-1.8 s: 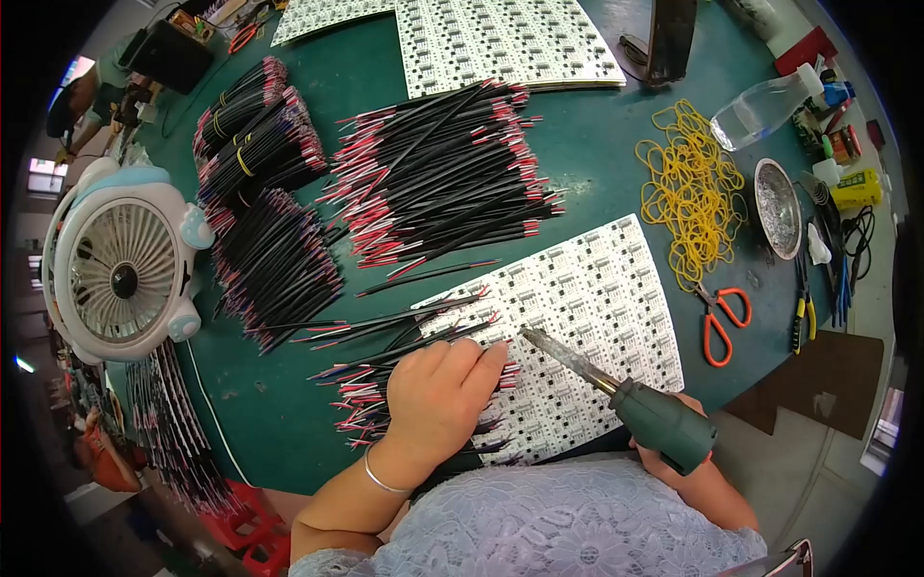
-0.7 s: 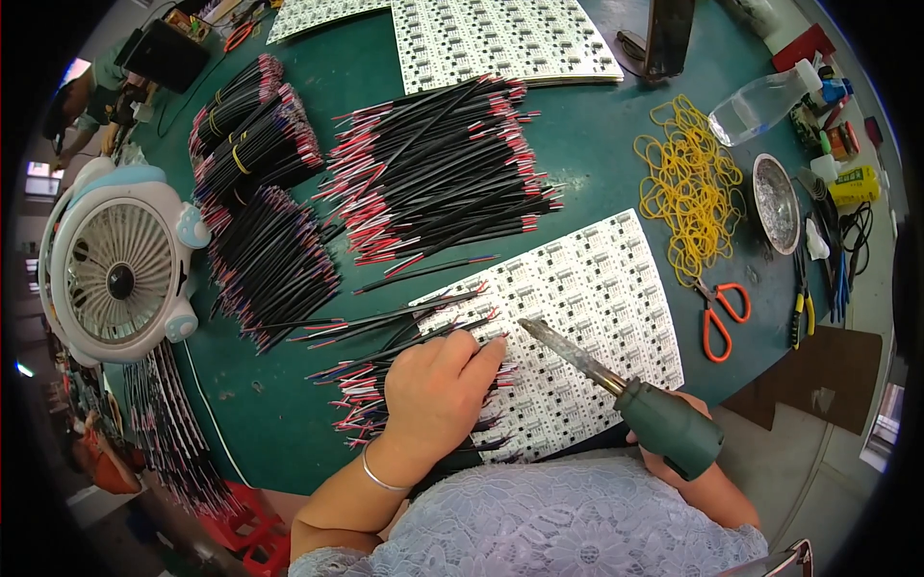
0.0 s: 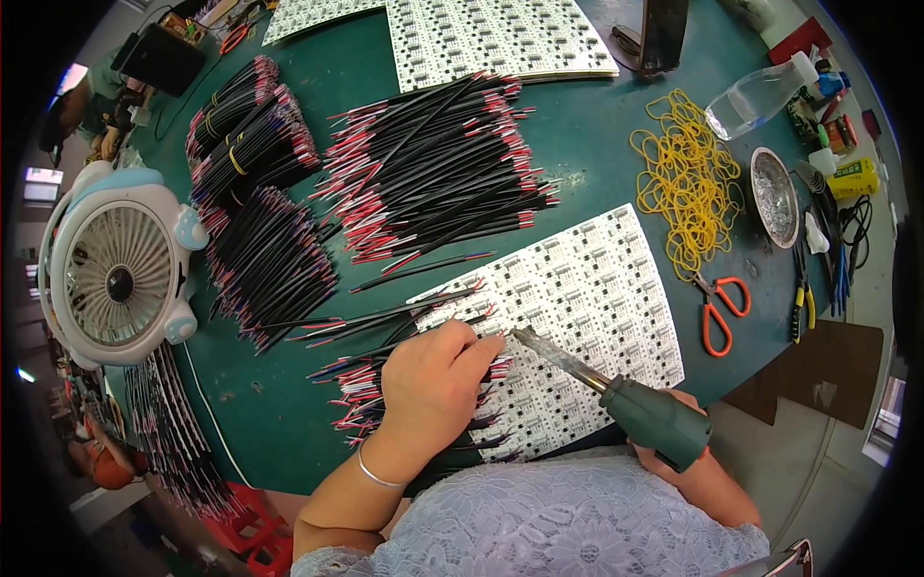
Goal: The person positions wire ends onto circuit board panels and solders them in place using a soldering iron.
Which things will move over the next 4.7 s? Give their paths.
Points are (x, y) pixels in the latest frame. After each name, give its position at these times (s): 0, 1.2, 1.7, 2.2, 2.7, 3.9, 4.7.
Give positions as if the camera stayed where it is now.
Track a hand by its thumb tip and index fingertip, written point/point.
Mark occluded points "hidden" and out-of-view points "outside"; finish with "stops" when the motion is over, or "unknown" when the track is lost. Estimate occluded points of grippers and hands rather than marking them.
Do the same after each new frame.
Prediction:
green soldering gun: (631, 402) (665, 394) (669, 383) (649, 415) (634, 412) (631, 422) (634, 425)
bunch of black wires with red and white tips: (407, 385) (409, 387) (419, 425) (423, 404) stops
left hand: (466, 364)/(494, 345) (466, 365)/(491, 346) (480, 414)/(507, 385) (478, 395)/(501, 366) (478, 396)/(502, 366) (476, 388)/(505, 366) (481, 381)/(505, 369)
right hand: (632, 429)/(626, 415) (634, 444)/(630, 418) (655, 430)/(652, 381) (636, 448)/(637, 415) (625, 451)/(622, 430) (631, 457)/(627, 435) (631, 454)/(626, 439)

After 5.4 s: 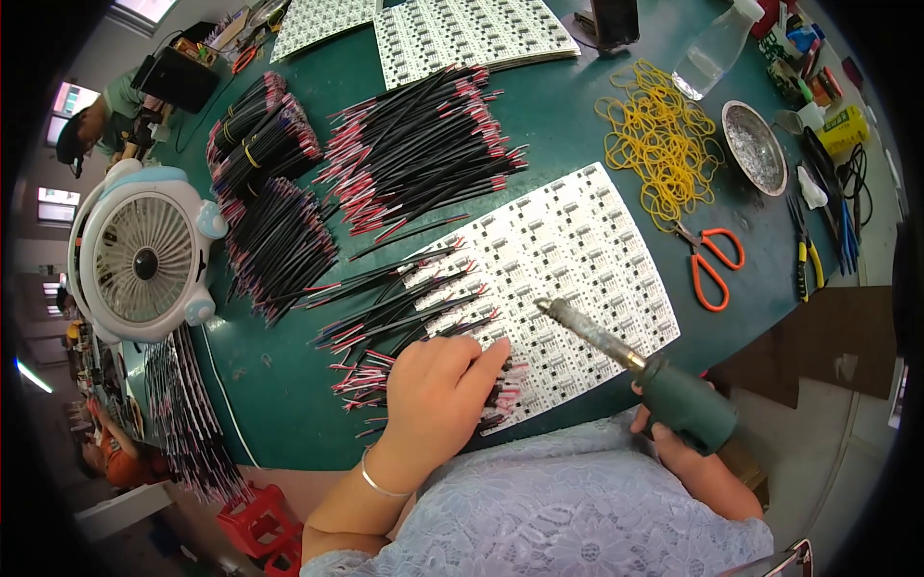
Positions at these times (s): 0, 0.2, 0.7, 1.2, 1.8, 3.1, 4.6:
green soldering gun: (663, 387) (650, 399) (642, 400) (639, 398) (633, 399) (630, 406) (667, 409)
bunch of black wires with red and white tips: (423, 385) (420, 379) (420, 380) (420, 381) (422, 381) (421, 381) (436, 414)
left hand: (477, 380)/(502, 349) (471, 373)/(492, 345) (469, 371)/(495, 351) (478, 374)/(501, 351) (488, 367)/(500, 346) (474, 369)/(501, 348) (492, 410)/(520, 383)
right hand: (640, 428)/(638, 383) (639, 417)/(630, 410) (629, 421)/(627, 408) (629, 423)/(627, 406) (623, 423)/(622, 409) (622, 429)/(620, 418) (647, 439)/(642, 419)

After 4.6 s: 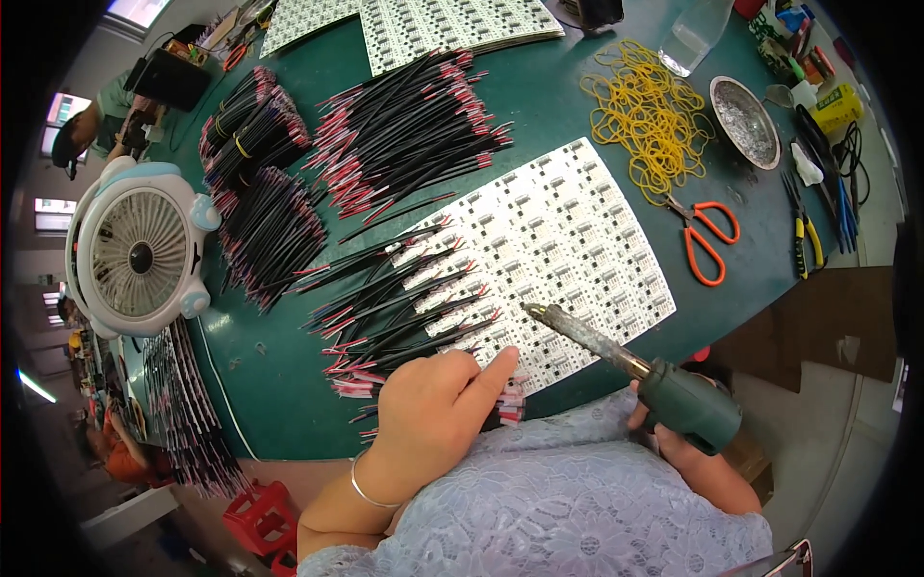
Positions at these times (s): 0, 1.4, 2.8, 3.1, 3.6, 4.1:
green soldering gun: (666, 388) (641, 400) (677, 392) (679, 393) (663, 410) (654, 413)
bunch of black wires with red and white tips: (424, 394) (427, 382) (427, 382) (429, 396) (438, 397) (443, 404)
left hand: (483, 390)/(509, 361) (475, 369)/(500, 349) (476, 379)/(502, 353) (477, 389)/(499, 369) (486, 397)/(511, 367) (491, 396)/(514, 374)
right hand: (645, 419)/(639, 399) (634, 424)/(630, 408) (654, 423)/(646, 408) (659, 426)/(652, 411) (650, 437)/(643, 427) (647, 439)/(640, 423)

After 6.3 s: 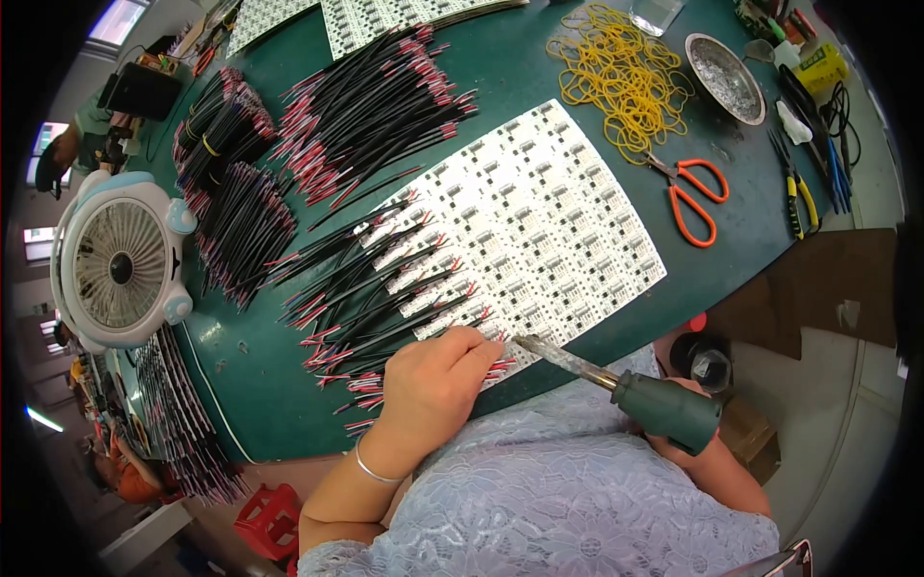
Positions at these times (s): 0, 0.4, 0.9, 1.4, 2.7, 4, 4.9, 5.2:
green soldering gun: (642, 395) (676, 381) (674, 395) (658, 399) (658, 397) (655, 400) stops
bunch of black wires with red and white tips: (427, 379) (426, 387) (431, 407) (436, 406) (440, 403) stops
left hand: (475, 366)/(497, 352) (480, 379)/(497, 352) (491, 397)/(507, 369) (499, 384)/(507, 367) (500, 387)/(508, 365) (498, 382)/(509, 367) (488, 382)/(508, 368) (490, 379)/(507, 371)

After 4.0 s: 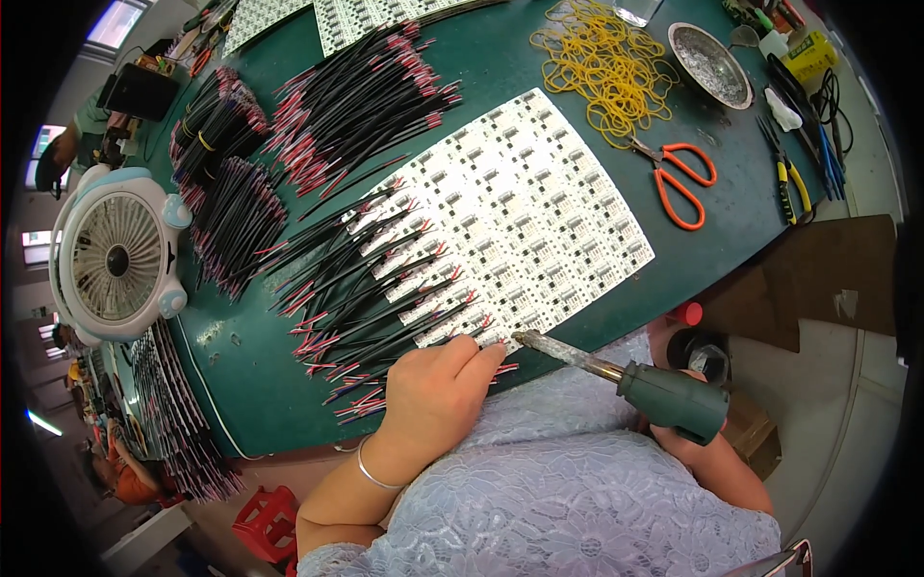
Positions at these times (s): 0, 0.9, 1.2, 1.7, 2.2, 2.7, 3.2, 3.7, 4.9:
green soldering gun: (648, 388) (651, 392) (645, 395) (706, 294) (622, 169) (623, 167) (624, 168) (634, 159) (639, 159)
bunch of black wires with red and white tips: (429, 388) (430, 385) (429, 386) (423, 386) (159, 340) (248, 150) (350, 62) hidden hidden
bunch of short black wires with purple tips: hidden hidden hidden hidden hidden hidden hidden (245, 262) (228, 244)
left hand: (486, 369)/(496, 354) (476, 371)/(496, 355) (478, 367)/(495, 358) (483, 369)/(497, 355) (156, 300)/(166, 288) (255, 153)/(249, 144) (382, 75)/(375, 45) (273, 283)/(252, 245) (238, 258)/(224, 245)
right hand: (643, 418)/(638, 402) (648, 420)/(642, 403) (643, 427)/(641, 408) (702, 359)/(675, 297) (628, 215)/(597, 180) (633, 213)/(607, 185) (646, 212)/(611, 188) (654, 200)/(616, 176) (651, 199)/(621, 177)

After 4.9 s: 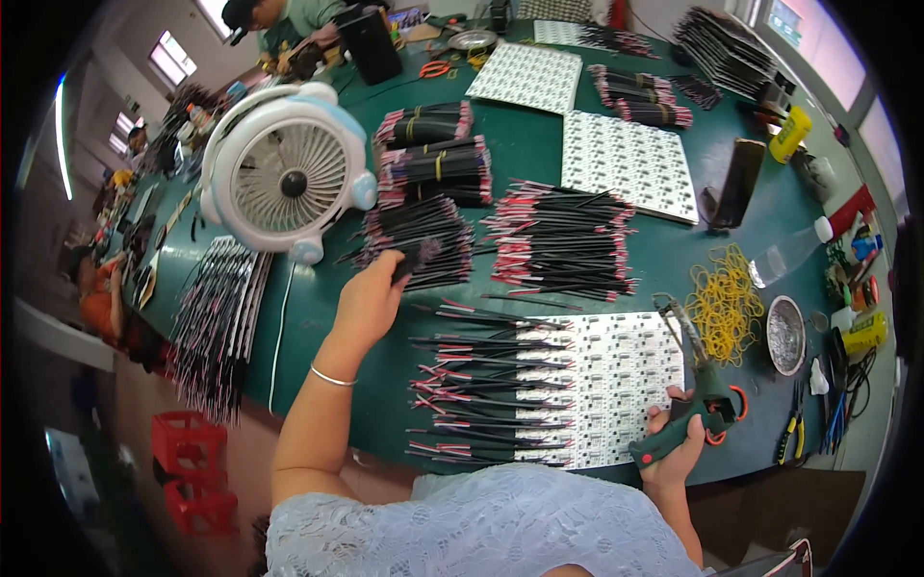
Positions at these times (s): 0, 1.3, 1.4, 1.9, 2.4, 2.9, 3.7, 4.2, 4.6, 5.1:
green soldering gun: (705, 385) (698, 385) (696, 386) (698, 389) (778, 388) (790, 384) (722, 384) (653, 404) (642, 405) (644, 405)
bunch of short black wires with purple tips: (403, 263) (408, 222) (410, 219) (362, 307) (363, 310) (351, 312) (546, 329) (536, 339) stops
left hand: (402, 279)/(399, 261) (422, 237)/(433, 211) (419, 237)/(432, 209) (358, 280)/(361, 265) (354, 285)/(361, 267) (334, 287)/(340, 267) (550, 326)/(566, 313) (540, 337)/(562, 326) stops
right hand: (698, 413)/(687, 390) (693, 418)/(687, 393) (693, 418)/(684, 394) (690, 418)/(682, 393) (753, 427)/(754, 394) (777, 431)/(778, 389) (715, 415)/(701, 384) (636, 437)/(637, 414) stops

